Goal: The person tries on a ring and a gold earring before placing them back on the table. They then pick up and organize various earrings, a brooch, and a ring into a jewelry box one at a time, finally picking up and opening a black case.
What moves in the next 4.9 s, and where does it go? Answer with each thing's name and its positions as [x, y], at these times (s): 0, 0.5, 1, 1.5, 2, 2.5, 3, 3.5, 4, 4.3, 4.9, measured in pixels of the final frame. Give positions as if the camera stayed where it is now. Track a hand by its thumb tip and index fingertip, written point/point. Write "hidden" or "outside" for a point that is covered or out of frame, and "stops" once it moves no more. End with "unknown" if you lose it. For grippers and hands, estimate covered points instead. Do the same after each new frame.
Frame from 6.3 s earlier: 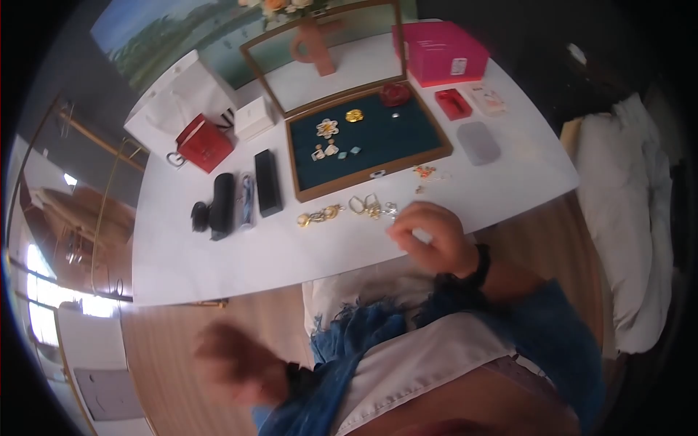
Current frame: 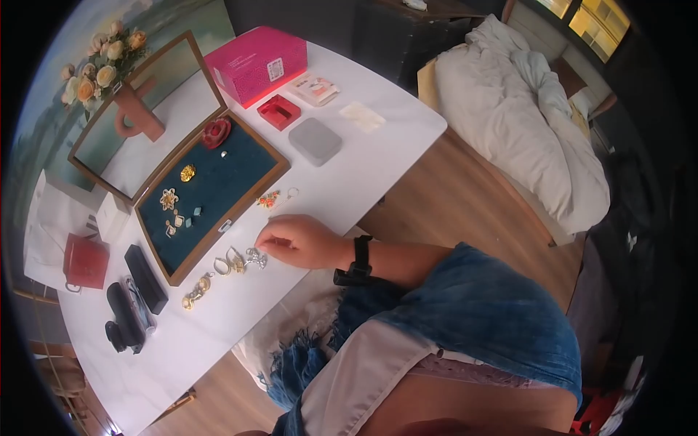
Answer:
gold ring with dangling bars: hidden hidden [258, 318] [260, 326] [247, 308] [186, 245] [190, 210] [182, 218] [182, 213] [186, 221] [191, 196]

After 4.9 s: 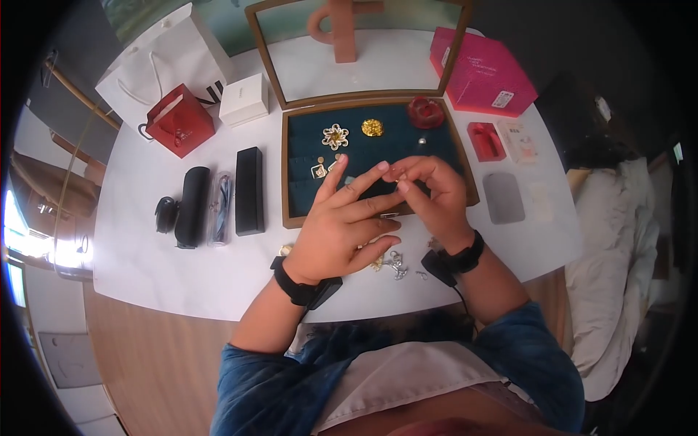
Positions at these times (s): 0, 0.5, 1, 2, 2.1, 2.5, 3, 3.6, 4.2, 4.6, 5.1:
gold ring with dangling bars: [399, 177] [394, 175] [396, 176] [374, 198] [373, 198] [374, 203] [372, 203] [354, 189] [285, 179] [287, 195] [291, 216]
left hand: [391, 241]/[392, 231] [394, 247]/[394, 236] [396, 249]/[398, 237] [396, 254]/[399, 243] [397, 254]/[400, 243] [398, 256]/[400, 247] [397, 255]/[400, 247] [391, 239]/[404, 214] [269, 164]/[272, 128] [248, 162]/[242, 128] [337, 209]/[352, 200]
right hand: [400, 181]/[404, 180] [396, 184]/[401, 179] [405, 181]/[407, 174] [390, 199]/[380, 173] [388, 198]/[378, 172] [385, 208]/[376, 179] [382, 206]/[373, 176] [399, 175]/[383, 161] [382, 197]/[371, 190] [376, 208]/[367, 201] [364, 224]/[358, 219]

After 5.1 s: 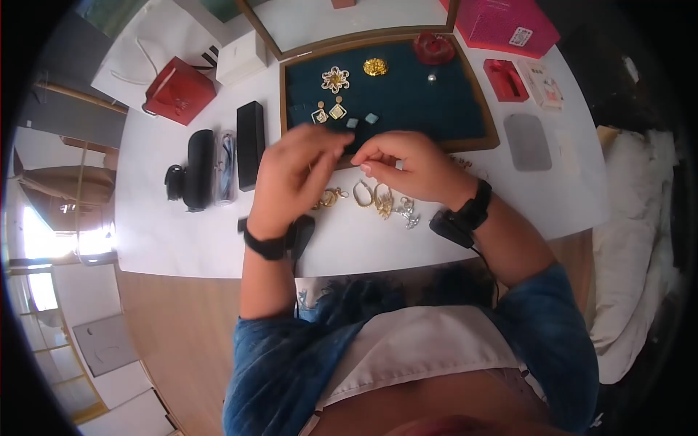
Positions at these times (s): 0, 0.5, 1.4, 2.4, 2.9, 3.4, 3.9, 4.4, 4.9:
gold ring with dangling bars: [285, 165] [291, 186] hidden hidden hidden [391, 198] [424, 163] [454, 129] [314, 107]
round gold pearl earring: [328, 197] [335, 181] [351, 142] [307, 199] [324, 213] [341, 227] [341, 227] [341, 227] hidden
small thin ring: hidden hidden hidden hidden hidden [497, 187] [470, 161] [438, 132] [400, 104]
left hand: [330, 153]/[345, 141] [332, 216]/[331, 196] [334, 136]/[357, 127] [311, 208]/[310, 192] [341, 239]/[344, 229] [420, 239]/[435, 222] [473, 194]/[474, 186] [470, 174]/[476, 167] [388, 116]/[387, 104]
right hand: [365, 168]/[358, 163] [363, 166]/[358, 164] [369, 166]/[366, 132] [372, 157]/[361, 136] [389, 126]/[375, 111] [553, 63]/[534, 46] [536, 58]/[514, 47] [523, 55]/[505, 51] [399, 113]/[380, 96]

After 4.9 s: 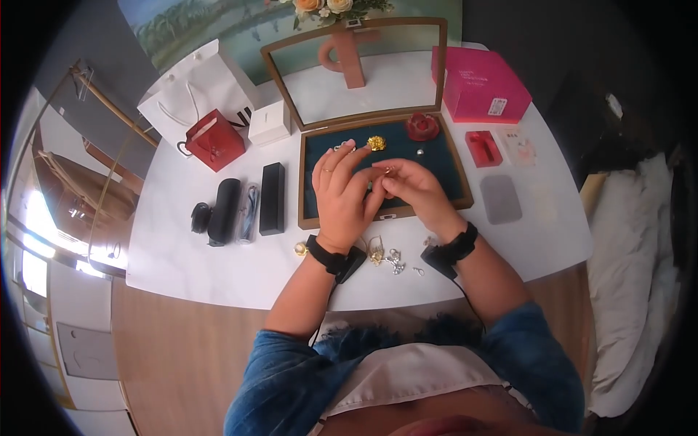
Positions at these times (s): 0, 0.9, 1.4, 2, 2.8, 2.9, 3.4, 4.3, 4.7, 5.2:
gold ring with dangling bars: [327, 171] hidden hidden [366, 197] [365, 195] [366, 195] [368, 198] [368, 197] [368, 200] [394, 160]
left hand: [378, 180]/[377, 172] [380, 183]/[377, 170] [374, 178]/[382, 176] [359, 168]/[387, 168] [357, 166]/[381, 157] [358, 168]/[378, 156] [362, 173]/[384, 154] [306, 162]/[358, 133] [321, 158]/[369, 140] [347, 168]/[355, 136]
right hand: [387, 179]/[375, 166] [397, 168]/[391, 165] [383, 181]/[381, 167] [383, 183]/[382, 162] [394, 173]/[393, 160] [392, 174]/[392, 164] [390, 173]/[388, 168] [376, 203]/[372, 186] [377, 206]/[374, 189] [395, 168]/[399, 161]

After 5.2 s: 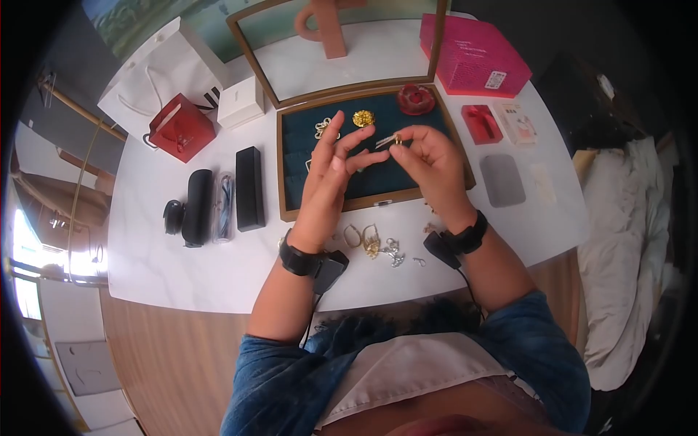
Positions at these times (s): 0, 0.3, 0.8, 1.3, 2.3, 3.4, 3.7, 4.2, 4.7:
gold ring with dangling bars: [390, 141] [384, 142] [378, 154] [375, 159] [366, 166] stops
left hand: [339, 156]/[344, 113] [384, 191]/[350, 115] [401, 209]/[361, 121] [413, 236]/[355, 125] [415, 235]/[421, 160] [357, 171]/[362, 116] [366, 165]/[366, 119] [327, 150]/[355, 116] [351, 169]/[363, 116]
right hand: [393, 150]/[396, 142] [391, 145]/[389, 148] [384, 157]/[379, 157] [383, 161]/[376, 156] [378, 174]/[373, 166] [376, 174]/[365, 167] [374, 177]/[364, 167] [370, 183]/[362, 172] [371, 181]/[363, 174]

